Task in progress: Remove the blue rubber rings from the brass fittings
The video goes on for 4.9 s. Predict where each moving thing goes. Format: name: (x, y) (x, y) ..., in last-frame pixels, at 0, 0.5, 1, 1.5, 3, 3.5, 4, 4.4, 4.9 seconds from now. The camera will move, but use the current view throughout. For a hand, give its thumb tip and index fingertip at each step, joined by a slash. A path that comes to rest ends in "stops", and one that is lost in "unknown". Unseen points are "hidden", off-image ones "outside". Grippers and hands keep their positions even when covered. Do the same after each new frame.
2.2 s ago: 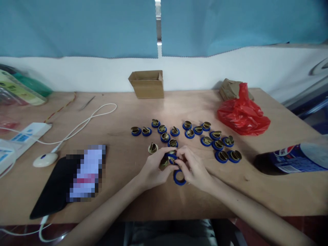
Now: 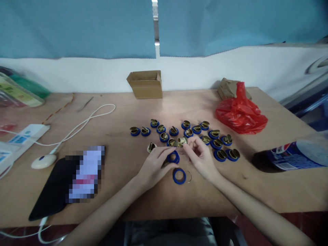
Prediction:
brass fitting: (182, 142) (178, 145) (173, 156) (171, 158) (144, 141) (141, 143) (139, 142) (141, 145) (141, 145)
brass fitting: (172, 142) (172, 142) (172, 142) (172, 142) (172, 142) (172, 142) (172, 142) (174, 147) (173, 149)
left hand: (177, 164)/(175, 148) (175, 159)/(172, 143) (174, 161)/(177, 148) (175, 162)/(175, 153) (149, 139)/(143, 137) (144, 141)/(140, 143) (148, 138)/(139, 142) (168, 151)/(166, 151) (170, 153)/(171, 149)
right hand: (183, 143)/(189, 148) (177, 152)/(183, 152) (170, 162)/(179, 162) (175, 161)/(181, 166) (186, 158)/(187, 163) (183, 154)/(191, 163) (181, 148)/(181, 151) (177, 145)/(175, 146) (179, 151)/(178, 152)

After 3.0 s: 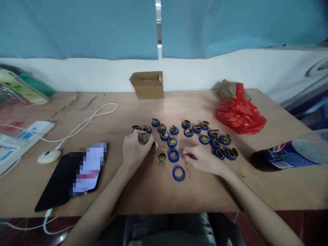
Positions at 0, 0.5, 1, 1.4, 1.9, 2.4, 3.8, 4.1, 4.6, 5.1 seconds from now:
brass fitting: (172, 141) (172, 141) (172, 141) (174, 145) (173, 147) (174, 149) (174, 151) stops
blue rubber ring: (172, 143) (172, 143) (172, 143) (174, 147) (172, 147) (172, 147) (172, 149) (173, 149) (171, 147) (170, 150)
left hand: (150, 137)/(145, 135) (145, 139)/(142, 141) (149, 136)/(141, 140) (168, 148)/(167, 149) (170, 151)/(172, 147) (171, 154)/(174, 146) (171, 155)/(174, 145) (171, 156)/(175, 145) (170, 155)/(174, 145) (170, 156)/(174, 147)
right hand: (186, 156)/(187, 161) (183, 153)/(191, 161) (181, 146)/(181, 149) (177, 144)/(176, 145) (179, 148)/(178, 150) (177, 152)/(177, 146) (177, 153)/(177, 145) (177, 154)/(178, 146) (178, 152)/(175, 146) (178, 154)/(174, 147)

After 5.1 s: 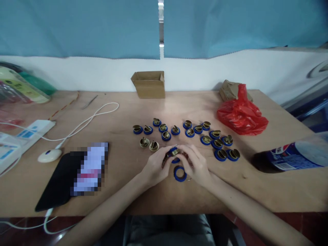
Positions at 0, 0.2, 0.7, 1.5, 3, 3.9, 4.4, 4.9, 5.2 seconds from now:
brass fitting: (174, 152) (175, 153) (176, 152) (174, 147) (178, 143) (173, 144) (171, 151) (168, 196) (170, 180)
blue rubber ring: (172, 150) (173, 151) (176, 154) (174, 150) (178, 155) (178, 166) stops
left hand: (171, 156)/(176, 148) (172, 156)/(177, 148) (171, 157)/(179, 150) (167, 153)/(169, 150) (174, 158)/(176, 154) (166, 149)/(170, 146) (168, 145)/(172, 148) (171, 153)/(176, 150) (167, 147)/(172, 146)
right hand: (180, 155)/(176, 148) (180, 154)/(177, 148) (180, 155)/(178, 155) (176, 154)/(178, 150) (184, 143)/(180, 141) (179, 161)/(171, 151) (182, 163)/(170, 162) (167, 195)/(163, 188) (164, 195)/(166, 194)

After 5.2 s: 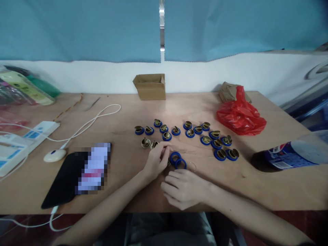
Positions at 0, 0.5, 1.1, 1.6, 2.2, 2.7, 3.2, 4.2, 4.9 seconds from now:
brass fitting: (171, 178) (174, 155) (175, 152) (174, 152) (173, 151) (166, 146) hidden hidden hidden
brass fitting: (167, 136) (167, 136) (167, 136) (167, 136) (167, 136) (167, 136) (167, 136) (175, 142) (176, 147)
blue rubber ring: (167, 138) (167, 138) (167, 138) (167, 138) (167, 138) (167, 138) (167, 138) (175, 144) (174, 143)
left hand: (168, 147)/(173, 146) (168, 150)/(174, 145) (173, 152)/(178, 147) (176, 156)/(177, 148) (175, 156)/(176, 147) (168, 147)/(169, 144) (168, 147)/(171, 146) (170, 149)/(176, 138) (175, 152)/(172, 147)
right hand: (165, 193)/(167, 193) (177, 162)/(174, 162) (179, 153)/(180, 151) (180, 153)/(177, 153) (177, 152)/(184, 162) (187, 159)/(197, 165) (187, 156)/(194, 164) (179, 146)/(178, 147) (182, 151)/(176, 140)

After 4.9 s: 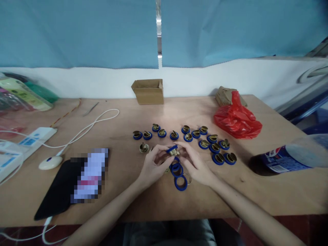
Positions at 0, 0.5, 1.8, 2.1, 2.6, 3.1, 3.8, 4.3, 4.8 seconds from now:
left hand: (173, 158)/(170, 152) (176, 162)/(174, 146) (177, 165)/(175, 151) (177, 167)/(175, 152) (173, 161)/(173, 150) (176, 167)/(174, 150) (178, 167)/(174, 151) (176, 165)/(175, 151) (170, 157)/(172, 147)
right hand: (180, 156)/(174, 145) (180, 153)/(178, 150) (179, 155)/(179, 155) (179, 156)/(179, 156) (178, 158)/(178, 157) (177, 157)/(178, 154) (175, 157)/(177, 154) (177, 158)/(177, 161) (179, 151)/(177, 148)

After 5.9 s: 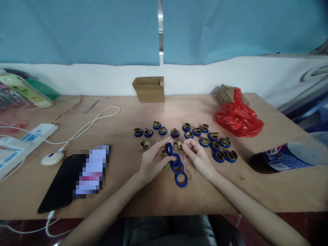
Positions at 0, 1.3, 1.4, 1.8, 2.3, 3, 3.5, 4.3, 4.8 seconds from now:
brass fitting: (177, 146) (173, 152) (173, 152) (175, 155) (159, 140) (157, 137) hidden hidden (157, 141)
blue rubber ring: (169, 149) (179, 165) stops
brass fitting with blue ring: (189, 135) (189, 135) (189, 135) (189, 135) (189, 135) (189, 135) (188, 136) (175, 142) (171, 148)
left hand: (175, 157)/(171, 139) (176, 158)/(178, 145) (176, 158)/(177, 146) (178, 161)/(179, 150) (164, 144)/(158, 137) (160, 138)/(160, 136) (161, 142)/(164, 141) (165, 143)/(167, 138) (173, 151)/(176, 147)
right hand: (183, 144)/(185, 149) (174, 155)/(179, 158) (175, 154)/(179, 159) (178, 155)/(188, 163) (196, 134)/(191, 140) (185, 148)/(187, 154) (187, 142)/(184, 136) (186, 151)/(175, 143) (180, 156)/(176, 151)

